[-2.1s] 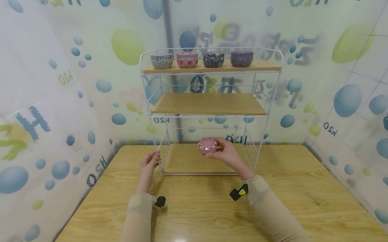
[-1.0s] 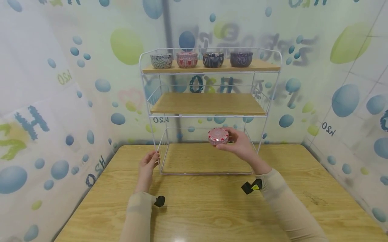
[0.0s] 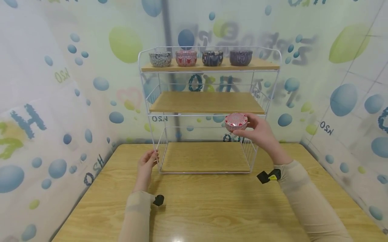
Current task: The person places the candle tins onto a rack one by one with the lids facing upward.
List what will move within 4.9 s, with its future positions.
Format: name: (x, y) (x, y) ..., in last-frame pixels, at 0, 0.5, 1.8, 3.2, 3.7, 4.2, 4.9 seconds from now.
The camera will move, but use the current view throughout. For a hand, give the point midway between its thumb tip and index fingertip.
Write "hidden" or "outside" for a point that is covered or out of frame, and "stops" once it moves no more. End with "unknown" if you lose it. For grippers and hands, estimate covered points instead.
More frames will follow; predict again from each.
pink patterned candle tin: (236, 122) (247, 111) (270, 73) (271, 57) (269, 58) (267, 58) (266, 57)
right hand: (232, 123) (243, 112) (265, 74) (267, 55) (264, 58) (261, 58) (260, 58)

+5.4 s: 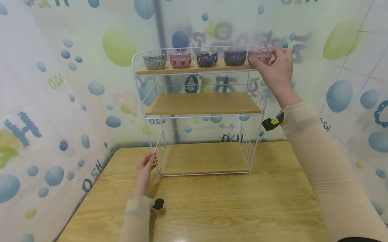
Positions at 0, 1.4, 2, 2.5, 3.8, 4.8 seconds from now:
right hand: (255, 54) (258, 52) (263, 55) (266, 57) (265, 83) (267, 88)

